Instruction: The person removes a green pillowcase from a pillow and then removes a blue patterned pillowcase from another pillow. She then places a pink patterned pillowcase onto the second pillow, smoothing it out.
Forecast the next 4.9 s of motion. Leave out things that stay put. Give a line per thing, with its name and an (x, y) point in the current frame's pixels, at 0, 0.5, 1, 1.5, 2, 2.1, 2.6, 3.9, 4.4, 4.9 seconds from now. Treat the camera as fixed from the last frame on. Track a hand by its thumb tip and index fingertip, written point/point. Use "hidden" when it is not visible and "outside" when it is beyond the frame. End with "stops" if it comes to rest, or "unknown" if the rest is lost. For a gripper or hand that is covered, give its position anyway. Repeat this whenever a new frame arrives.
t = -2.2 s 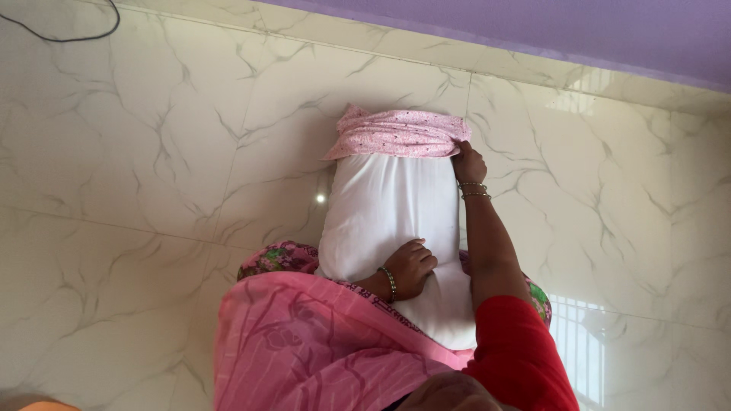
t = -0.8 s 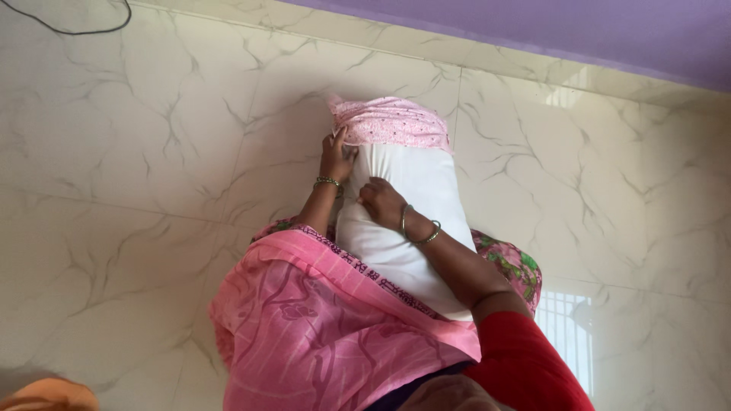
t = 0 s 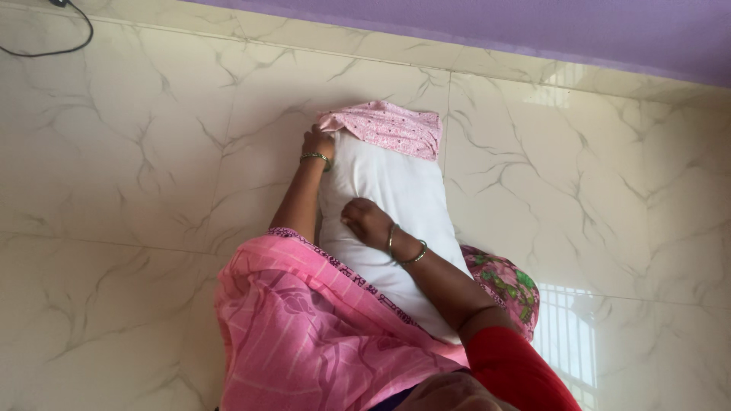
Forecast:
white pillow: (388, 219) (386, 224) (384, 225) (382, 233) (384, 231) (382, 227) (388, 226) (423, 183) (407, 166) (398, 164)
pink patterned pillowcase: (385, 127) (381, 135) (381, 135) (373, 139) (372, 127) (372, 123) (378, 126) (282, 149) (289, 149) (259, 203)
left hand: (333, 134)/(317, 123) (416, 207)/(429, 188) (410, 211)/(413, 207) (415, 227)/(416, 225) (400, 211)/(401, 209) (378, 189)/(377, 184) (321, 154)/(307, 135) (164, 204)/(172, 200) (255, 166)/(248, 164) (198, 219)/(194, 215)
right hand: (346, 221)/(347, 218) (438, 194)/(439, 194) (426, 168)/(437, 157) (425, 150)/(429, 144) (420, 136)/(429, 131) (406, 139)/(413, 131) (345, 210)/(342, 199) (452, 201)/(453, 200) (421, 189)/(440, 175) (412, 221)/(433, 220)

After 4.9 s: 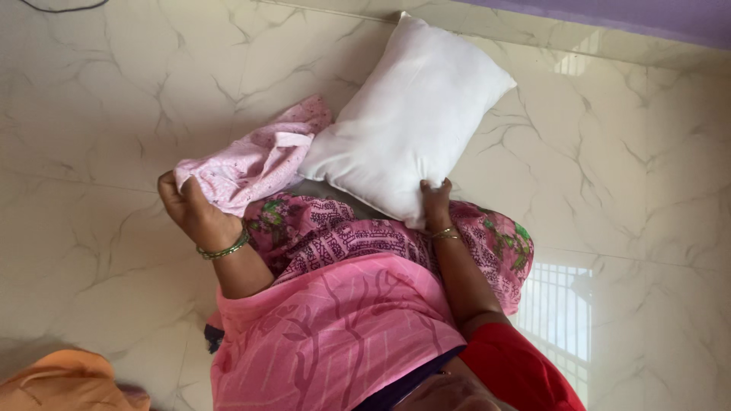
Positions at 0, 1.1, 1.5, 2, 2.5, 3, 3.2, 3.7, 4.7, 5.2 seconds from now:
white pillow: (408, 120) (415, 89) (388, 101) (407, 132) (439, 151) stops
pink patterned pillowcase: (254, 160) (370, 129) (282, 179) (326, 118) (368, 88) (405, 56) (388, 95) (407, 144) (420, 150) (429, 124)
left hand: (188, 176)/(184, 172) (343, 116)/(351, 95) (185, 173)/(215, 153) (276, 60)/(289, 42) (312, 3)/outside outside (236, 34)/(231, 29) (362, 139)/(348, 141) (332, 118)/(325, 101) (334, 103)/(307, 93)
right hand: (421, 183)/(444, 181) (372, 137)/(371, 105) (420, 143)/(409, 109) (414, 161)/(414, 157) (401, 120)/(408, 97) outside (560, 113)/(560, 89) (427, 217)/(429, 189) (486, 171)/(509, 139) (567, 128)/(568, 125)

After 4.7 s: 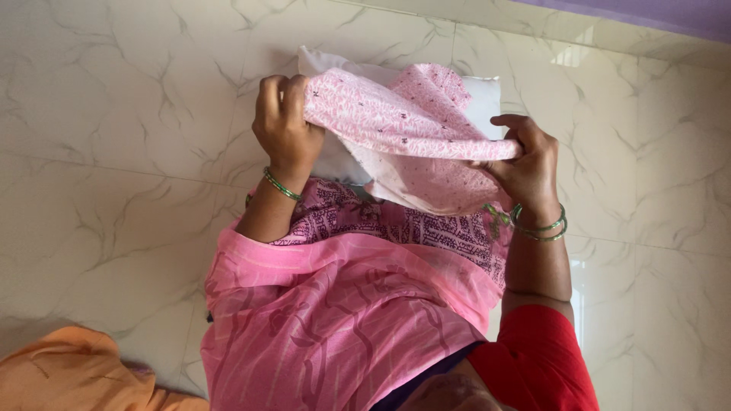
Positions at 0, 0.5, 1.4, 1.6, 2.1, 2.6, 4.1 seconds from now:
pink patterned pillowcase: (405, 135) (416, 107) (443, 100) (440, 76) (415, 83) (408, 132) (397, 134)
left hand: (313, 99)/(305, 79) (315, 82)/(286, 70) (300, 1)/outside outside outside (316, 136)/(316, 123) (335, 89)/(323, 89)
right hand: (474, 158)/(497, 125) (558, 116)/(559, 113) (691, 59)/(720, 29) outside (588, 25)/(593, 3) (517, 162)/(512, 146) (479, 73)/(485, 86)

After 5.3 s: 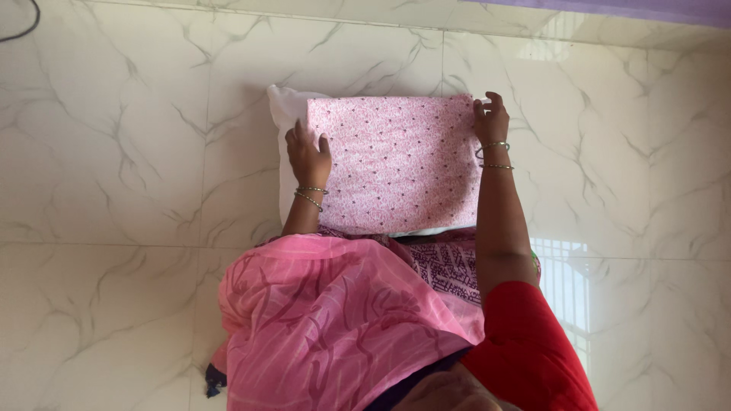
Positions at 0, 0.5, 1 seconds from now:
left hand: (325, 136)/(299, 121) (316, 133)/(309, 131) (326, 179)/(311, 178)
right hand: (475, 103)/(487, 95) (481, 98)/(493, 89) (477, 173)/(489, 166)

